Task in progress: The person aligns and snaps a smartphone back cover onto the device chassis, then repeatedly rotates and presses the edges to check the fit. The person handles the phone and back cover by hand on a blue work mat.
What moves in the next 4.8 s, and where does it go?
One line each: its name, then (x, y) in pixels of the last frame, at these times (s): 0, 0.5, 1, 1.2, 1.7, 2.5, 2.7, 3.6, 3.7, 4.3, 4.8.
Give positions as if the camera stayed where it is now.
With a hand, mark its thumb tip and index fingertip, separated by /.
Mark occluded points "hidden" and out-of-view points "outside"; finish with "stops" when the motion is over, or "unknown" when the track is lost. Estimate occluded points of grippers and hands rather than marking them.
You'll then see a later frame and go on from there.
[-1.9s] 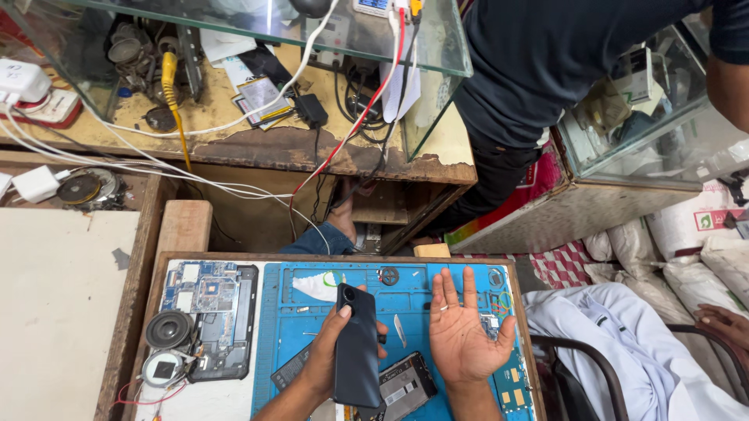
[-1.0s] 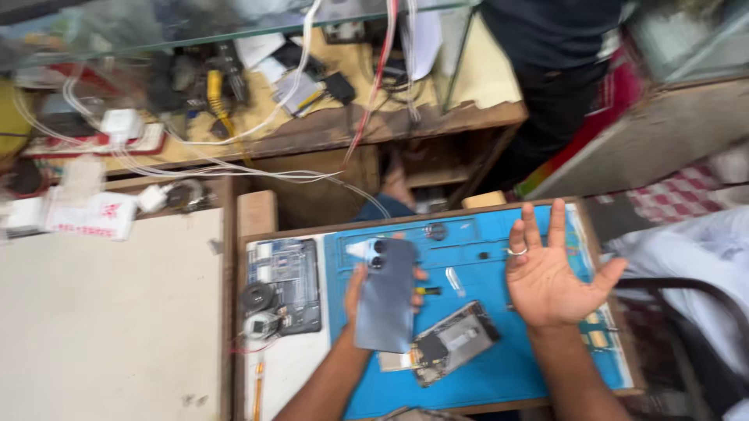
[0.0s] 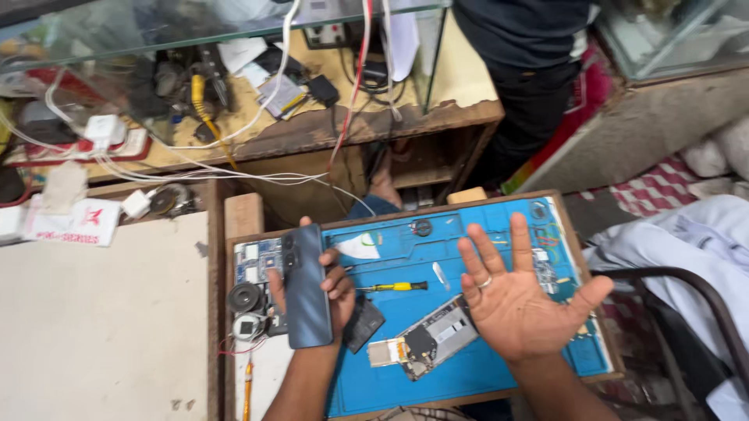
dark blue smartphone with back cover: (305, 287) (316, 295) (320, 295) (331, 304) (328, 288) (335, 294) (336, 293) (344, 292) stops
left hand: (265, 273)/(304, 223) (278, 273)/(318, 226) (294, 272)/(337, 231) (293, 275)/(337, 233) (297, 273)/(336, 231) (306, 267)/(346, 233) (309, 266)/(351, 234) (322, 262)/(364, 237) (323, 262)/(364, 237) (324, 260)/(367, 238) (325, 263)/(368, 242)
right hand: (614, 284)/(515, 217) (673, 293)/(587, 216) outside/(693, 228) (638, 308)/(643, 215) (431, 288)/(443, 245) (420, 288)/(421, 256) (420, 288)/(421, 257) (418, 293)/(418, 264) (418, 293)/(418, 265) (419, 296)/(415, 269) (419, 297)/(415, 270)

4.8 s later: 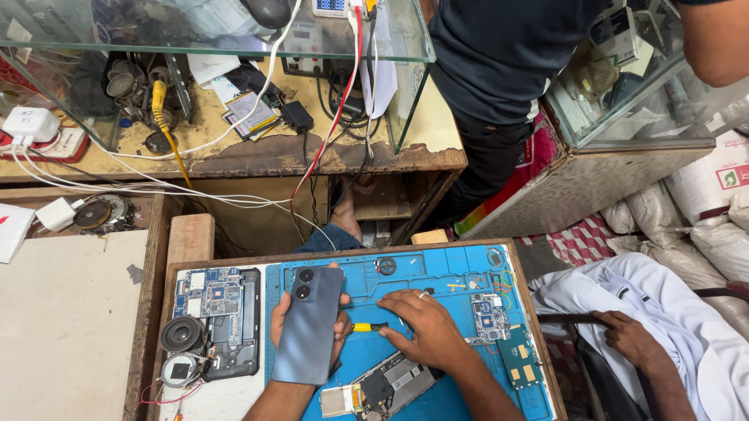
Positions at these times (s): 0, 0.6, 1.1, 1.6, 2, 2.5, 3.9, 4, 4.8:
dark blue smartphone with back cover: (308, 325) (312, 322) (345, 328) (366, 318) (379, 321) (376, 328) (370, 320) (372, 314) (375, 308)
left hand: (287, 292)/(334, 272) (291, 291)/(335, 271) (337, 315)/(320, 267) (371, 332)/(335, 272) (365, 320)/(351, 278) (339, 311)/(348, 300) (327, 301)/(344, 272) (326, 303)/(338, 271) (339, 297)/(332, 289)
right hand: (382, 333)/(381, 305) (382, 334)/(380, 305) (391, 374)/(371, 301) (380, 365)/(371, 301) (384, 362)/(375, 300) (392, 362)/(372, 309) (376, 356)/(381, 300) (378, 355)/(382, 301) (376, 339)/(388, 291)

